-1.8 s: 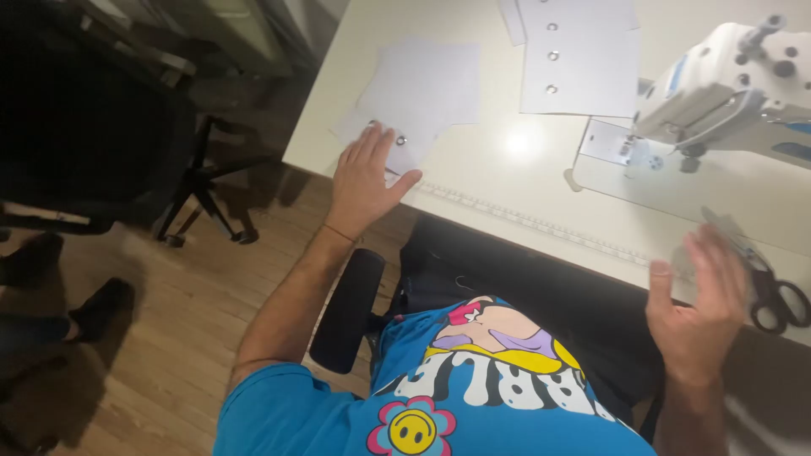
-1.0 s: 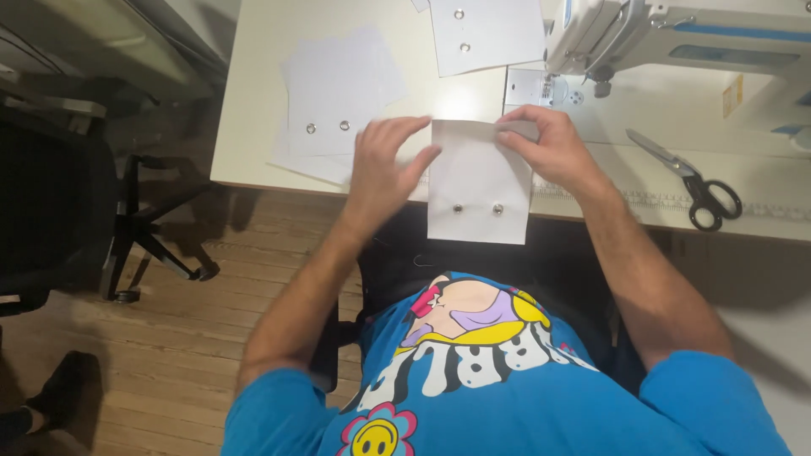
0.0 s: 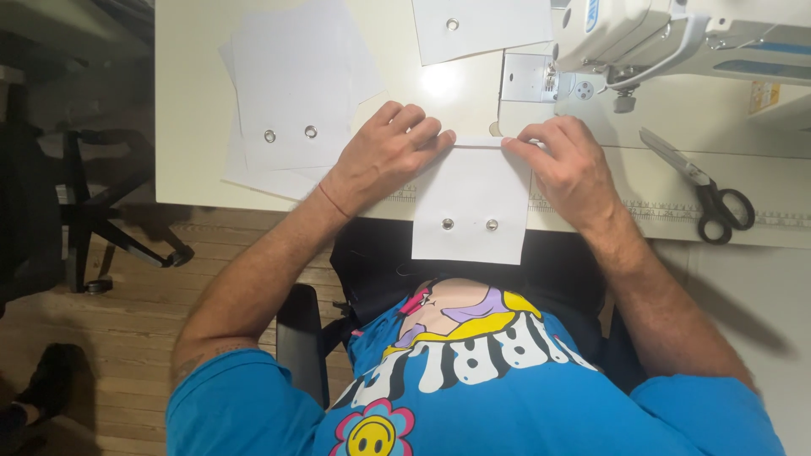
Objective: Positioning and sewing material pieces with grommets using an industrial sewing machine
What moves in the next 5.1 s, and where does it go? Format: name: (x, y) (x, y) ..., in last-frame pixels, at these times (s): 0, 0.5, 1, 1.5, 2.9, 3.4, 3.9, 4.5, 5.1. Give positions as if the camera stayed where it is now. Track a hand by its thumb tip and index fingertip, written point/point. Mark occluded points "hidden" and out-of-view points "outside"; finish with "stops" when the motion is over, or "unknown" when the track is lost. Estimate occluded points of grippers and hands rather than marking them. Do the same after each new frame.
white fabric piece with two grommets: (473, 199) (468, 197) (474, 199) (459, 200) (485, 181) (490, 154) (488, 134) stops
left hand: (438, 143)/(441, 141) (429, 157)/(426, 154) (469, 195)/(436, 149) (532, 194)/(497, 148) (555, 179)/(545, 144) (553, 163)/(558, 123) (556, 145)/(556, 102) (554, 141)/(554, 99) (551, 153)/(554, 103)
right hand: (524, 143)/(512, 145) (521, 147)/(513, 147) (527, 167)/(519, 159) (537, 234)/(527, 218) (526, 259)/(536, 220) (519, 248)/(533, 206) (519, 226)/(531, 186) (517, 222)/(530, 182) (526, 238)/(554, 200)

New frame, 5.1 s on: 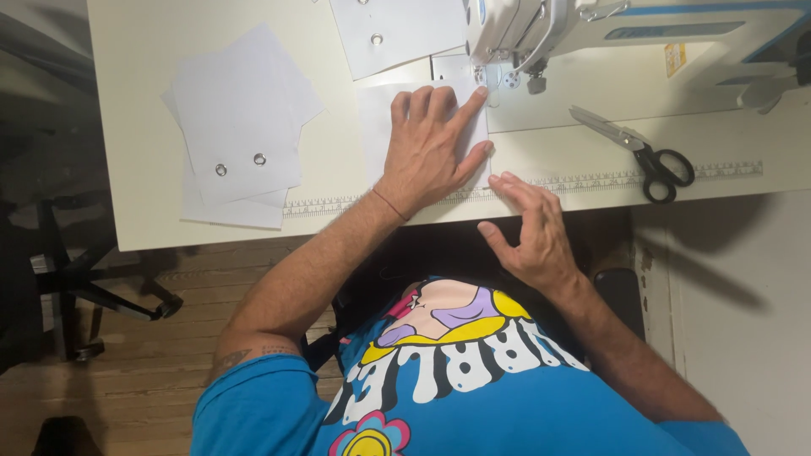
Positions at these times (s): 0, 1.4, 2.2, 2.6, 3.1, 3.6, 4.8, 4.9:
white fabric piece with two grommets: (423, 137) (424, 132) (426, 129) (426, 125) (429, 127) (428, 129) (424, 111) (425, 110)
left hand: (488, 142)/(482, 96) (492, 143)/(484, 93) (488, 146)/(485, 105) (490, 145)/(483, 100) (491, 147)/(486, 100) (491, 151)/(484, 103) (490, 130)/(443, 64) (490, 129)/(443, 62)
right hand: (479, 227)/(499, 186) (460, 232)/(483, 179) (494, 215)/(528, 159) (659, 128)/(721, 88) (640, 144)/(704, 104) (648, 148)/(710, 97) (480, 220)/(491, 164) (481, 220)/(492, 164)

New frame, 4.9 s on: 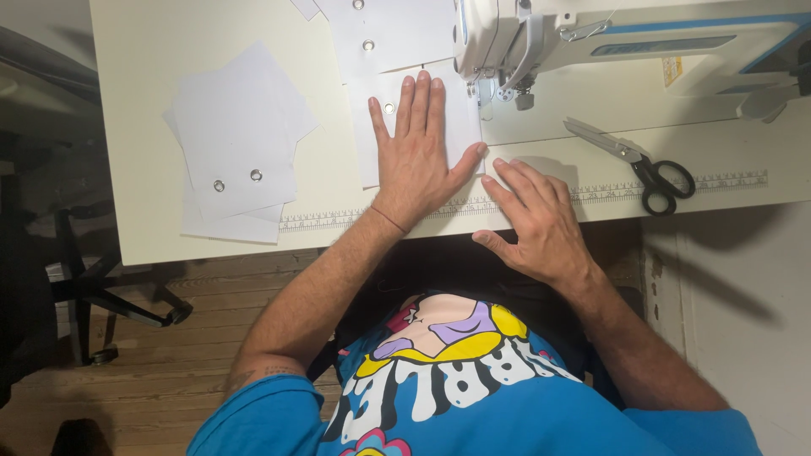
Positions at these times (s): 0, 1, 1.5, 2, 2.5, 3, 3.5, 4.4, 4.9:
white fabric piece with two grommets: (418, 127) (415, 104) (414, 95) (415, 85) (414, 74) (412, 62) (410, 51) stops
left hand: (484, 144)/(436, 79) (482, 127)/(437, 59) (481, 118)/(438, 50) (480, 111)/(437, 41) (483, 106)/(438, 30) (479, 103)/(441, 22) (467, 99)/(447, 20) (455, 78)/(448, 9) (458, 81)/(447, 12)
right hand: (474, 237)/(486, 179) (504, 222)/(521, 158) (597, 175)/(625, 125) (688, 146)/(736, 103) (688, 145)/(738, 101) (689, 145)/(736, 102) (688, 143)/(737, 100) (717, 145)/(711, 118) (693, 140)/(746, 102)

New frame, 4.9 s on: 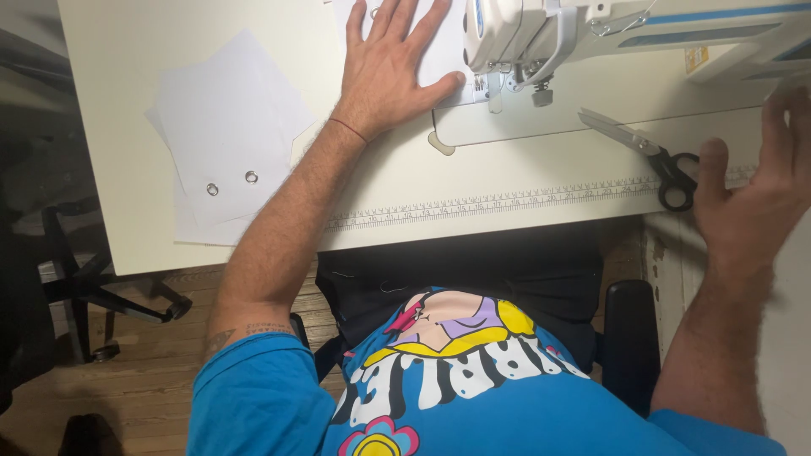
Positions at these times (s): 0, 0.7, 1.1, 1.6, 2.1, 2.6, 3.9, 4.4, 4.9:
white fabric piece with two grommets: (407, 43) (399, 30) (388, 20) (373, 45) stops
white fabric piece with two grommets: (227, 146) (227, 146) (227, 146) (219, 157) (432, 216) (424, 215) (435, 210) (425, 212) (382, 215)
left hand: (460, 73)/outside (452, 50)/outside (442, 42)/outside (303, 251)/(242, 213) (345, 319)/(335, 313) (395, 193)/(370, 142) (384, 164)/(381, 165) (401, 207)/(380, 191) (430, 202)/(412, 163)
right hand: (714, 137)/(772, 96) (718, 156)/(778, 122) (706, 174)/(764, 138) (552, 218)/(565, 194) (484, 199)/(481, 160) (414, 201)/(412, 178) (464, 146)/(456, 150) (465, 178)/(463, 163) (461, 236)/(449, 222)

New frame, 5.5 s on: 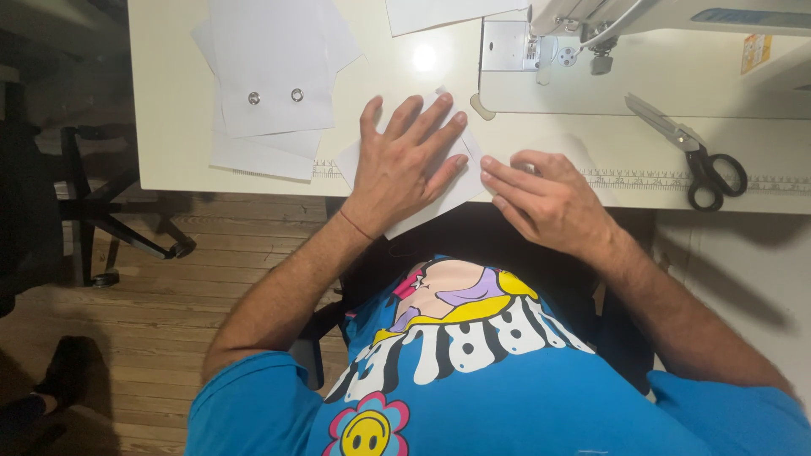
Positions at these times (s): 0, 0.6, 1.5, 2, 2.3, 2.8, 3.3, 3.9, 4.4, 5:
white fabric piece with two grommets: (413, 167) (434, 154) (463, 127) (464, 104) (464, 102) (465, 105) (466, 108) (468, 106) (468, 98) (468, 98)
left hand: (465, 158)/(463, 119) (502, 146)/(494, 121) (519, 126)/(529, 101) (528, 103)/(536, 81) (530, 102)/(535, 79) (526, 109)/(537, 79) (539, 122)/(537, 84) (535, 123)/(534, 86) (536, 118)/(535, 79) (534, 120)/(514, 54)
right hand: (494, 196)/(482, 177) (500, 219)/(493, 188) (517, 200)/(512, 171) (517, 186)/(519, 150) (516, 184)/(519, 150) (517, 186)/(518, 150) (516, 191)/(522, 160) (758, 132)/outside (754, 140)/(808, 107) (764, 132)/outside

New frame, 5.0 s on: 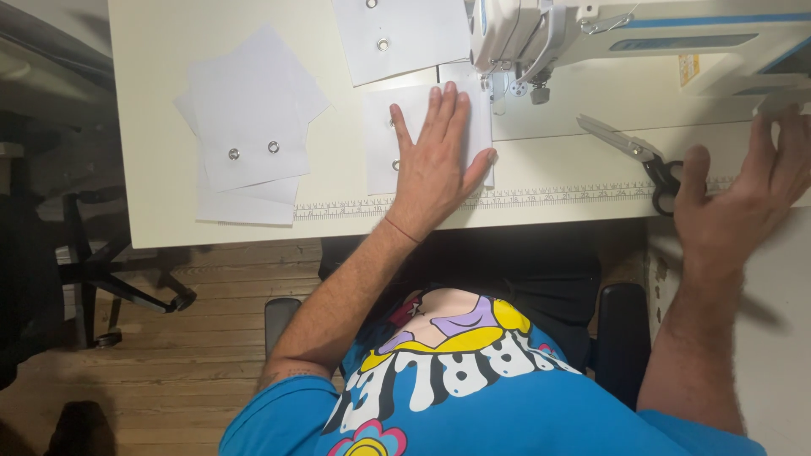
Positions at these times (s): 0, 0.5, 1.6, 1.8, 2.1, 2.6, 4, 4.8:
white fabric piece with two grommets: (428, 137) (429, 129) (428, 104) (429, 102) (428, 93) (425, 80) (422, 60) (421, 57)
left hand: (492, 151)/(464, 94) (492, 140)/(462, 85) (491, 116)/(462, 55) (492, 113)/(461, 50) (493, 107)/(463, 43) (486, 107)/(475, 46) (477, 80)/(473, 23) (472, 64)/(471, 10)
right hand: (698, 142)/(756, 113) (705, 145)/(772, 110) (707, 139)/(771, 106) (704, 139)/(768, 104) (705, 138)/(770, 102) (708, 136)/(766, 102) stops

